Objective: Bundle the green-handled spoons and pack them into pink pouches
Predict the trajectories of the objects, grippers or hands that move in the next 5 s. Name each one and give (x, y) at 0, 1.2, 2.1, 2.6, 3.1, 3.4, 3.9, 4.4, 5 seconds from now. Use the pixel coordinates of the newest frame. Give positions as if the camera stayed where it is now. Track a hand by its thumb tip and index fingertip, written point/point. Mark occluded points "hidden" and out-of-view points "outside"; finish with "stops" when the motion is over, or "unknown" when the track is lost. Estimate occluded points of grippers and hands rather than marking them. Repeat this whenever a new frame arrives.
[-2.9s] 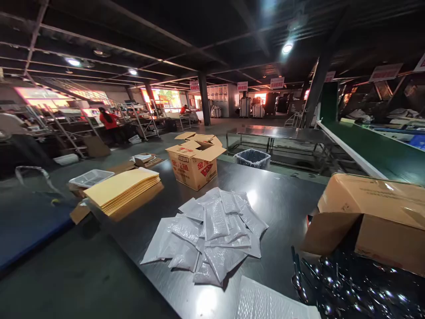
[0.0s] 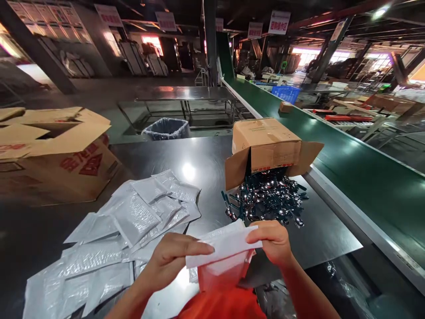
white-pink bubble pouch: (222, 258) (127, 200) stops
bunch of green-handled spoons: hidden hidden hidden hidden (262, 198) (268, 203) (240, 199) (257, 180) (223, 211)
right hand: (252, 231)/(243, 244) (267, 223)/(267, 225) unknown

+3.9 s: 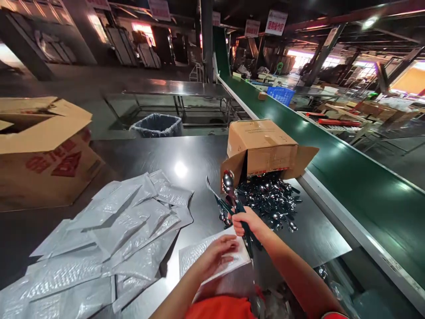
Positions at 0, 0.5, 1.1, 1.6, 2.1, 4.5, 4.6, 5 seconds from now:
bunch of green-handled spoons: (236, 208) (256, 189) (217, 221) (208, 235) (206, 238) (186, 261) (200, 269) (198, 269)
left hand: (234, 240)/(236, 236) (223, 247)/(223, 244) (187, 213)/(194, 217) (181, 216)/(190, 213) (201, 220)/(190, 215) (169, 224)/(176, 232) (185, 228)/(191, 230) (181, 232)/(191, 232)
right hand: (232, 218)/(230, 218) (245, 191)/(245, 190) (229, 241)/(230, 242) (226, 255)/(222, 248) (217, 254)/(217, 247) (242, 251)/(237, 253) (233, 247)/(228, 246) (209, 269)/(205, 262)

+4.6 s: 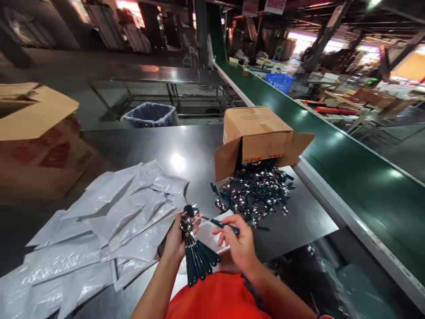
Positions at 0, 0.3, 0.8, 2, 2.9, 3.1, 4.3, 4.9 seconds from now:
bunch of green-handled spoons: (196, 248) (194, 248) (199, 229) (185, 224) (202, 204) (215, 216) (214, 230) (205, 236)
left hand: (180, 213)/(186, 214) (176, 216)/(186, 216) (176, 208)/(181, 217) (181, 225)/(188, 240) (201, 210)/(207, 216) (212, 218)/(216, 223) (212, 230)/(211, 244) unknown
right hand: (225, 226)/(221, 226) (204, 248)/(200, 242) (214, 216)/(210, 224) (219, 199)/(221, 196) (235, 188)/(237, 191) (225, 193)/(224, 196) (211, 227)/(215, 204) (224, 226)/(219, 220)

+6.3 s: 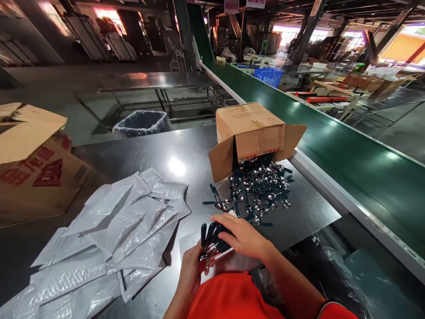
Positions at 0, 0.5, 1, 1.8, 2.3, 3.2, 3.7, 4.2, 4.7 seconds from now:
white-pink bubble pouch: (208, 248) (208, 248) (208, 248) (211, 247) (201, 251) (219, 258) (222, 249) (229, 262) (245, 265)
bunch of green-handled spoons: (212, 241) (218, 244) (228, 243) (249, 230) (238, 216) hidden hidden hidden hidden
left hand: (207, 239)/(210, 251) (208, 241)/(210, 256) (223, 234)/(224, 252) (227, 234)/(230, 235) (220, 231)/(220, 237) (210, 241)/(219, 236) (221, 240)/(227, 238) (216, 237)/(218, 237) (230, 253)/(241, 232)
right hand: (218, 233)/(209, 221) (217, 239)/(218, 221) (230, 229)/(231, 226) (261, 219)/(263, 227) (248, 213)/(248, 214) (233, 229)/(220, 217) (227, 233)/(216, 221) (248, 222)/(231, 221) (227, 247)/(233, 252)

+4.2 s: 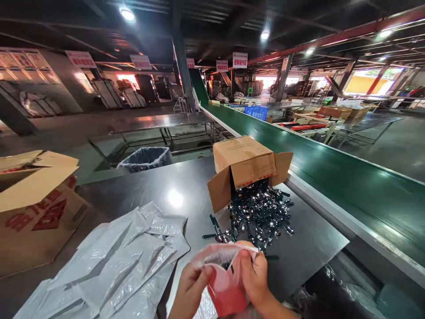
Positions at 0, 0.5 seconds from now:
white-pink bubble pouch: (224, 284) (234, 279)
left hand: (214, 268)/(216, 269) (228, 284)/(239, 261)
right hand: (243, 248)/(228, 250) (224, 274)/(230, 280)

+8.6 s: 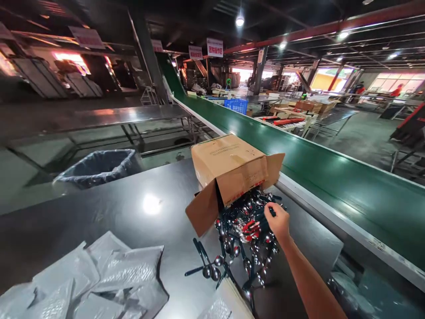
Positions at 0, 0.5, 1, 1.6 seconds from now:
second bunch of green-handled spoons: (258, 224) (224, 307) outside outside
right hand: (266, 206)/(264, 209) (227, 273)/(223, 277) (219, 292)/(218, 273) outside/(210, 310)

